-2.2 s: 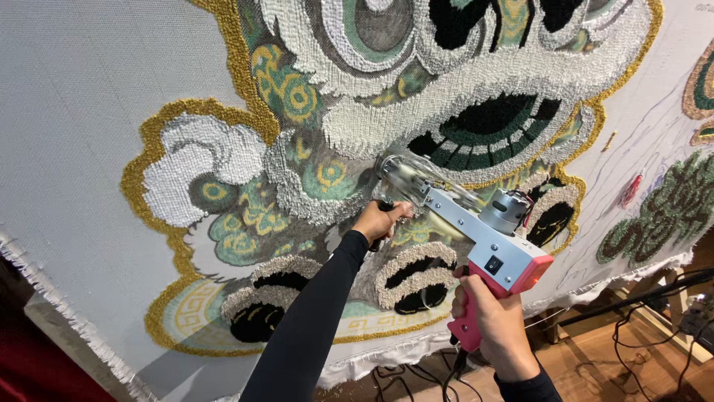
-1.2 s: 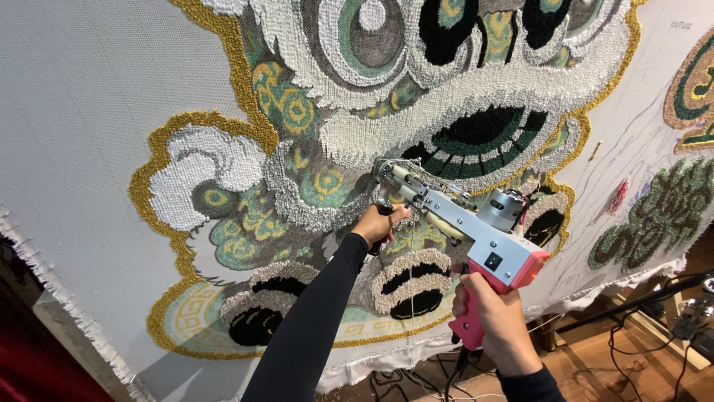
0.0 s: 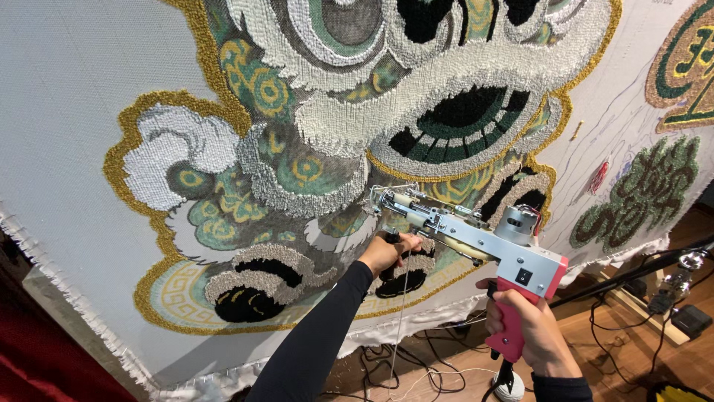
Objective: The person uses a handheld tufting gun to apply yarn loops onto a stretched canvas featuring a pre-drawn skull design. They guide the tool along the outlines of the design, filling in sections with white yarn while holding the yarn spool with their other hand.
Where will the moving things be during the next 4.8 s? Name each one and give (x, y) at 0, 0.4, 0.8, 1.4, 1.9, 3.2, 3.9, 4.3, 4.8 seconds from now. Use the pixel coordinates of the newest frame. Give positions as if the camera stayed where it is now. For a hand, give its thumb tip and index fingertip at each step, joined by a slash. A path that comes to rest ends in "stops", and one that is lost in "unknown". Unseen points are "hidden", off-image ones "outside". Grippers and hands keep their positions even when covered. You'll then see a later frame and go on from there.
pink and silver tufting gun: (491, 246) (484, 239) (478, 235) (466, 234) (457, 233) (445, 226) (446, 221) (447, 216) (453, 208)
left hand: (416, 239)/(419, 243) (411, 237)/(414, 242) (409, 236)/(411, 241) (402, 224)/(403, 226) (395, 224)/(398, 226) (389, 210)/(390, 205) (385, 206)/(388, 199) (384, 200)/(388, 192) (386, 195)/(389, 188)
right hand: (498, 295)/(482, 286) (491, 287)/(477, 280) (485, 284)/(472, 278) (465, 273)/(455, 268) (452, 270)/(444, 264) (440, 262)/(439, 261) (438, 259)/(436, 256) (440, 255)/(439, 255) (445, 252)/(441, 249)

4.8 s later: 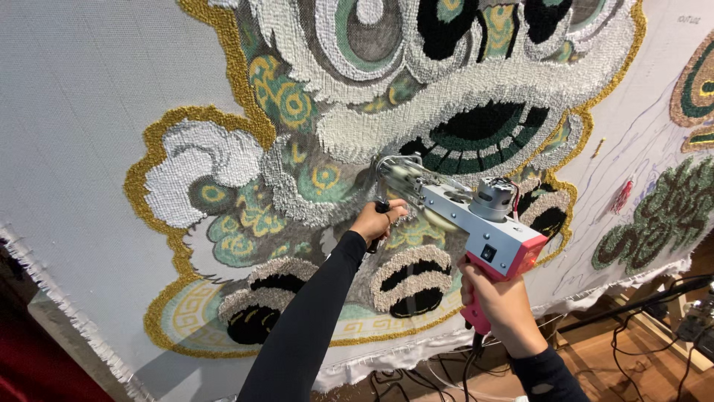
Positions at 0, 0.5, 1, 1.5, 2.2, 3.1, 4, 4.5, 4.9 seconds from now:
pink and silver tufting gun: (472, 224) (498, 234) (518, 250) (523, 259) (510, 266) (490, 255) (475, 251) stops
left hand: (402, 210)/(405, 203) (424, 219)/(424, 214) (441, 237)/(444, 238) (445, 246)/(448, 244) (430, 260)/(435, 265) (418, 245)/(423, 248) (409, 244)/(410, 249) (408, 235)/(412, 237) (408, 230)/(410, 233)
right hand: (467, 268)/(463, 266) (501, 284)/(490, 276) (527, 303)/(519, 299) (533, 312)/(515, 301) (515, 315)/(502, 309) (490, 299)/(482, 295) (472, 293)/(465, 288) stops

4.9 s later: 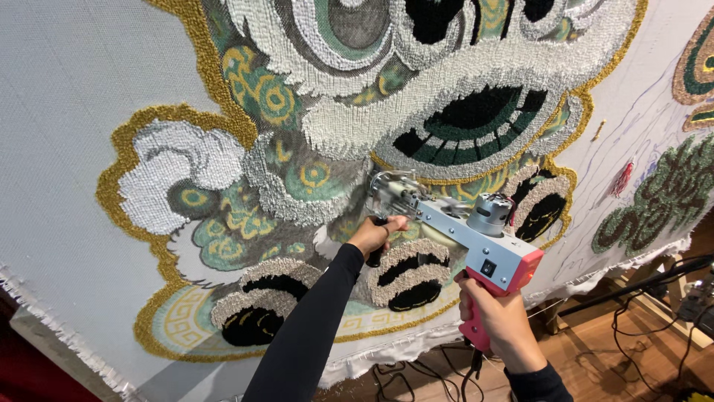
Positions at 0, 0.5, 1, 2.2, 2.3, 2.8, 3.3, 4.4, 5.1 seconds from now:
pink and silver tufting gun: (471, 239) (469, 232) (465, 231) (512, 234) (517, 241) (524, 253) (506, 252) (468, 236) (473, 226)
left hand: (402, 220)/(405, 223) (399, 213)/(403, 215) (403, 210)/(407, 211) (433, 219)/(429, 215) (436, 222)/(439, 225) (427, 243)/(433, 240) (417, 248)/(418, 255) (402, 221)/(401, 220) (397, 210)/(398, 210)
right hand: (467, 281)/(462, 281) (466, 273)/(461, 274) (463, 271)/(461, 269) (520, 288)/(504, 276) (525, 294)/(510, 283) (527, 309)/(511, 296) (512, 302)/(498, 292) (468, 278)/(465, 274) (470, 267)/(464, 266)

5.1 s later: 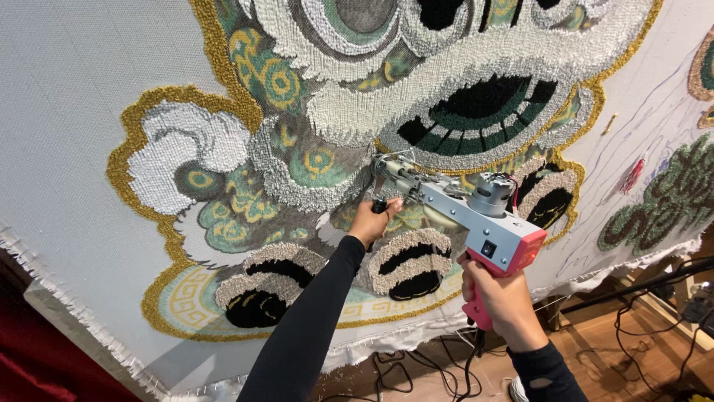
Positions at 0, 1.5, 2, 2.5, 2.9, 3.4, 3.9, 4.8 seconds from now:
pink and silver tufting gun: (475, 221) (496, 219) (522, 235) (532, 250) (519, 241) (516, 237) stops
left hand: (399, 203)/(401, 203) (422, 202)/(419, 193) (440, 217)/(431, 215) (441, 239)/(446, 241) (422, 238)/(427, 242) stops
right hand: (469, 262)/(463, 261) (496, 264)/(485, 251) (528, 286)/(514, 273) (542, 302)/(524, 290) (523, 291)/(507, 281) (520, 287)/(505, 278) stops

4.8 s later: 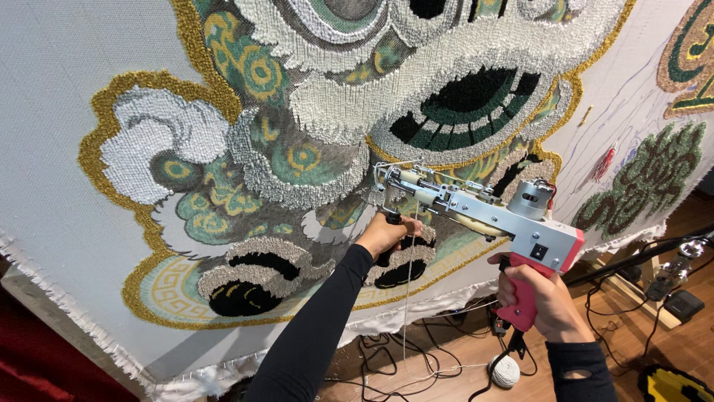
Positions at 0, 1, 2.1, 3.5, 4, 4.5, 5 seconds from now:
pink and silver tufting gun: (505, 221) (467, 206) (468, 198) (498, 201) (519, 220) (504, 215) (490, 203)
left hand: (417, 223)/(419, 227) (400, 192)/(401, 199) (396, 182)/(396, 186) (419, 190)/(418, 187) (432, 207)/(434, 209) (420, 212)/(423, 217) (415, 199)/(415, 202)
right hand: (510, 270)/(496, 263) (480, 243)/(484, 217) (470, 243)/(463, 236) (506, 250)/(490, 238) (527, 271)/(507, 256) (509, 263)/(491, 251) (496, 248)/(481, 237)

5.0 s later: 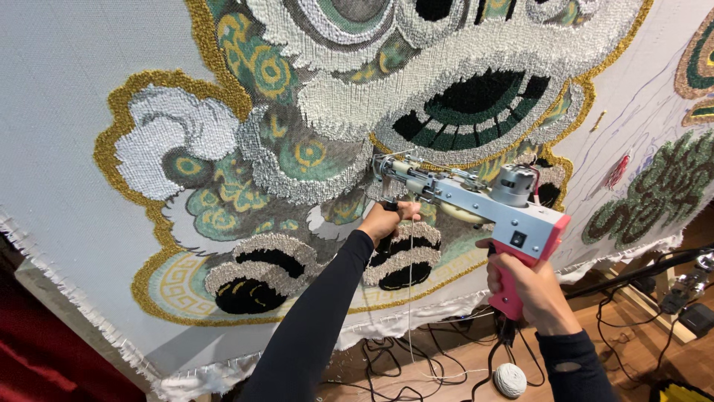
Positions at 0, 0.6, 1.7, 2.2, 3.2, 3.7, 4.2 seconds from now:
pink and silver tufting gun: (491, 212) (470, 211) (472, 203) (483, 205) (518, 226) (515, 223) (494, 257)
left hand: (417, 206)/(417, 209) (406, 196)/(409, 196) (400, 189)/(403, 189) (408, 192)/(408, 188) (437, 219)/(433, 210) (434, 218)/(426, 211) (409, 261)/(412, 260)
right hand: (496, 258)/(481, 246) (475, 252)/(468, 247) (471, 248)/(463, 246) (478, 251)/(467, 245) (530, 280)/(509, 270) (524, 278)/(504, 268) (514, 297)/(502, 285)

